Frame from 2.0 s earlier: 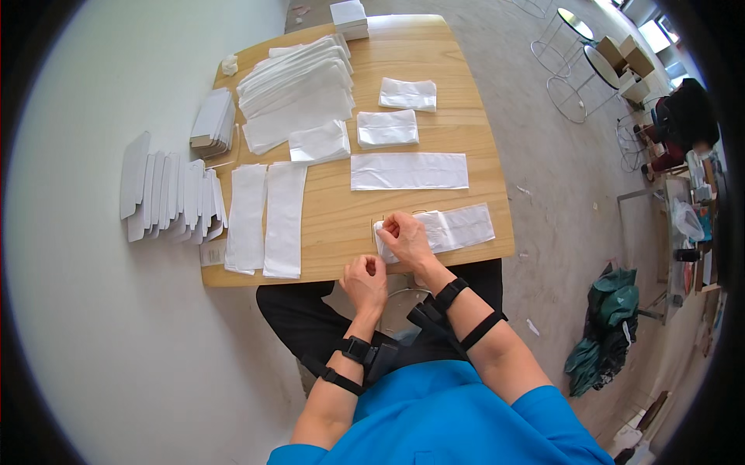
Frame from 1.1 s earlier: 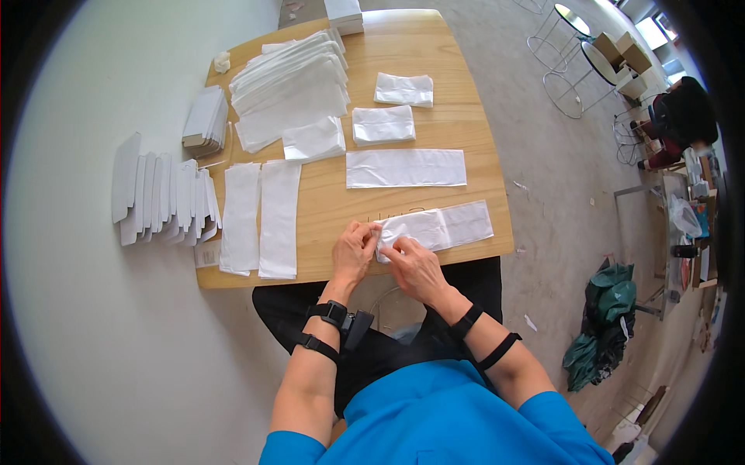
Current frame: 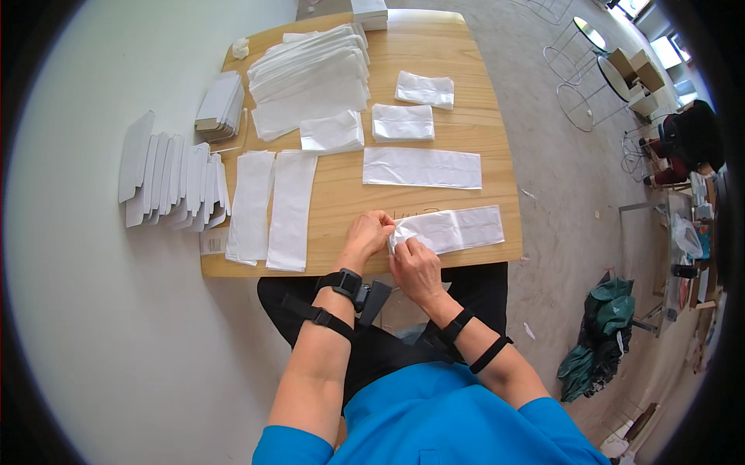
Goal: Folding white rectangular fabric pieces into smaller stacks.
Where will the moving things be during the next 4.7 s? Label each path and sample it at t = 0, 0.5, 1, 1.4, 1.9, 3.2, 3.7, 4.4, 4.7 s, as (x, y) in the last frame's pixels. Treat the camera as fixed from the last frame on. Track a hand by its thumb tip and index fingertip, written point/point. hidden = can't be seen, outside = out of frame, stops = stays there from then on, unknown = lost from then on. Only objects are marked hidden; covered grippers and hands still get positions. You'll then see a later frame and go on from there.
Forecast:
white fabric strip: (446, 230) (450, 233) (453, 233) (453, 229) (461, 226) stops
white fabric strip: (421, 167) (421, 167) (421, 167) (421, 167) (421, 167) (427, 165) (431, 157) (396, 282) (392, 247)
left hand: (392, 228)/(388, 226) (401, 242)/(388, 219) (405, 264)/(405, 209) (396, 253)/(387, 237) (421, 253)/(406, 209) (367, 162)/(367, 170) (388, 142)/(389, 144) (325, 276)/(329, 274) (321, 249)/(326, 249)
right hand: (393, 257)/(402, 253) (429, 270)/(437, 247) (440, 259)/(429, 208) (480, 246)/(487, 232) (444, 255)/(451, 203) (404, 168)/(405, 169) (415, 174)/(402, 192) (455, 272)/(449, 270) (453, 236)/(456, 232)

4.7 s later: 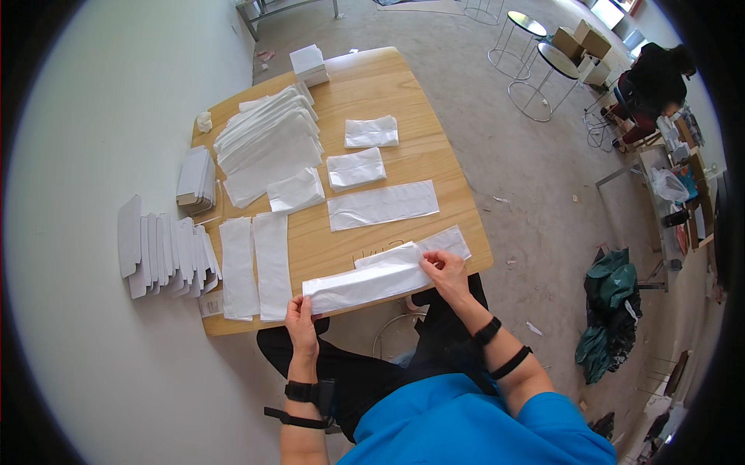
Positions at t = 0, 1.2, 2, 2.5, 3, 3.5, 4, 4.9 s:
white fabric strip: (365, 284) (357, 278) (359, 277) (358, 277) (358, 277) (359, 275) (366, 272) (348, 278)
left hand: (305, 297)/(309, 297) (398, 263)/(397, 264) (403, 265)/(401, 266) (402, 264)/(401, 267) (397, 264)/(395, 269) (396, 265)/(395, 271) (277, 291)/(280, 290) (406, 311)/(382, 273)
right hand: (422, 261)/(424, 257) (411, 259)/(419, 256) (407, 265)/(411, 268) (410, 268)/(414, 271) (412, 264)/(416, 265) (420, 255)/(420, 250) (418, 255)/(410, 252) (401, 254)/(398, 251)

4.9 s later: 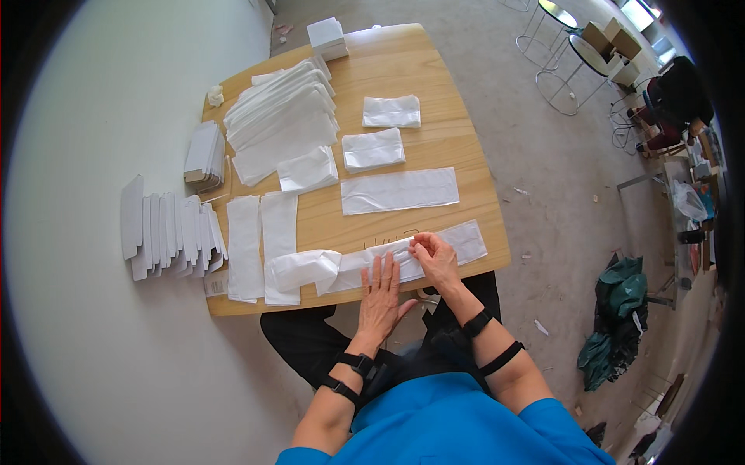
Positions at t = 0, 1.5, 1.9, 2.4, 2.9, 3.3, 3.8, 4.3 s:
white fabric strip: (459, 242) (439, 247) (441, 247) (440, 247) (446, 241) (418, 243) (404, 256) (401, 257)
left hand: (416, 303)/(395, 262) (409, 280)/(401, 233) (414, 279)/(409, 236) (420, 260)/(422, 245) (426, 265)/(424, 237) (394, 246)/(382, 229) (378, 252)/(357, 235) (376, 255)/(358, 237)
right hand: (416, 243)/(414, 240) (474, 243)/(482, 244) (476, 240)/(481, 241) (473, 241)/(482, 241) (474, 234)/(481, 229) (411, 260)/(417, 246) (437, 243)/(441, 245) (432, 241)/(438, 243)

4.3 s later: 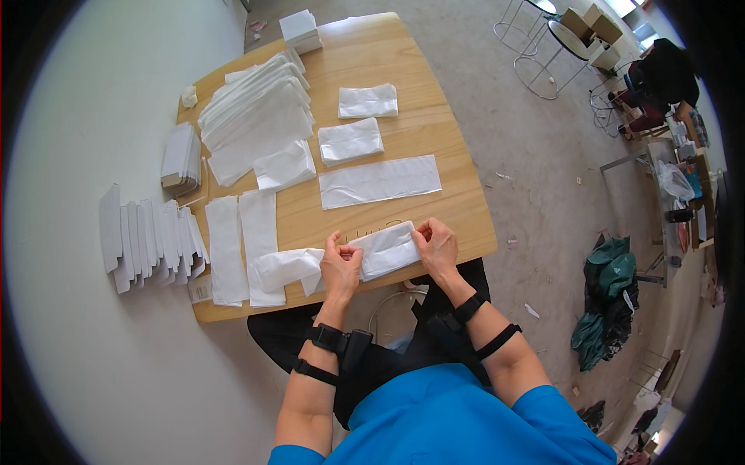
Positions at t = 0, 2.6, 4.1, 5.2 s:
white fabric strip: (385, 250) (366, 263) hidden hidden
white fabric strip: (314, 279) (314, 279) (314, 279) (337, 264)
white fabric strip: (287, 267) (275, 273) (419, 235) (418, 236)
left hand: (359, 249)/(340, 232) (315, 327)/(309, 319) (350, 286)/(355, 258) (355, 283)/(350, 267)
right hand: (415, 232)/(422, 233) (267, 269)/(269, 267) (478, 218)/(473, 216) (375, 245)/(372, 239)

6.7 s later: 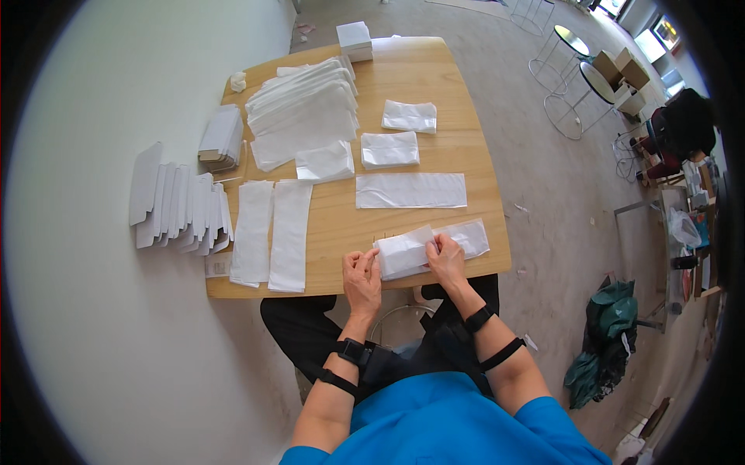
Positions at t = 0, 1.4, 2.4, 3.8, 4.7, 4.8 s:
white fabric strip: (411, 191) (411, 191) (407, 182) (356, 319) (313, 258) (291, 244)
left hand: (375, 261)/(374, 252) (396, 274)/(385, 227) (371, 178)/(373, 178) (302, 332)/(306, 320) (260, 277)/(261, 270) (247, 266)/(246, 259)
right hand: (430, 243)/(431, 245) (411, 256)/(408, 222) (411, 200)/(389, 220) (411, 317)/(405, 315) (358, 244)/(362, 247) (345, 228)/(351, 226)

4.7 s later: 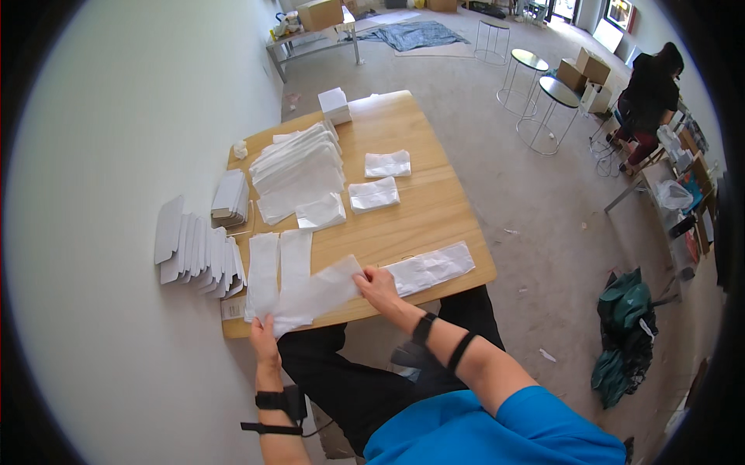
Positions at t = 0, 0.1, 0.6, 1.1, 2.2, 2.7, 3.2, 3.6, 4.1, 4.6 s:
white fabric strip: (410, 274) (410, 274) (389, 271) (393, 272) stops
white fabric strip: (315, 294) (295, 284) (300, 277) stops
left hand: (269, 314)/(270, 308) (257, 306)/(256, 302) (376, 290)/(369, 292) (379, 288)/(373, 294) (375, 290)/(370, 291) (374, 288)/(370, 294) (382, 290)/(375, 293) (382, 289)/(377, 293) (377, 291)/(370, 292) (377, 291)/(370, 290)
right hand: (352, 276)/(357, 280) (339, 263)/(345, 263) (470, 267)/(471, 265) (467, 270)/(468, 269) (421, 267)/(429, 268) (431, 276)/(435, 281) stops

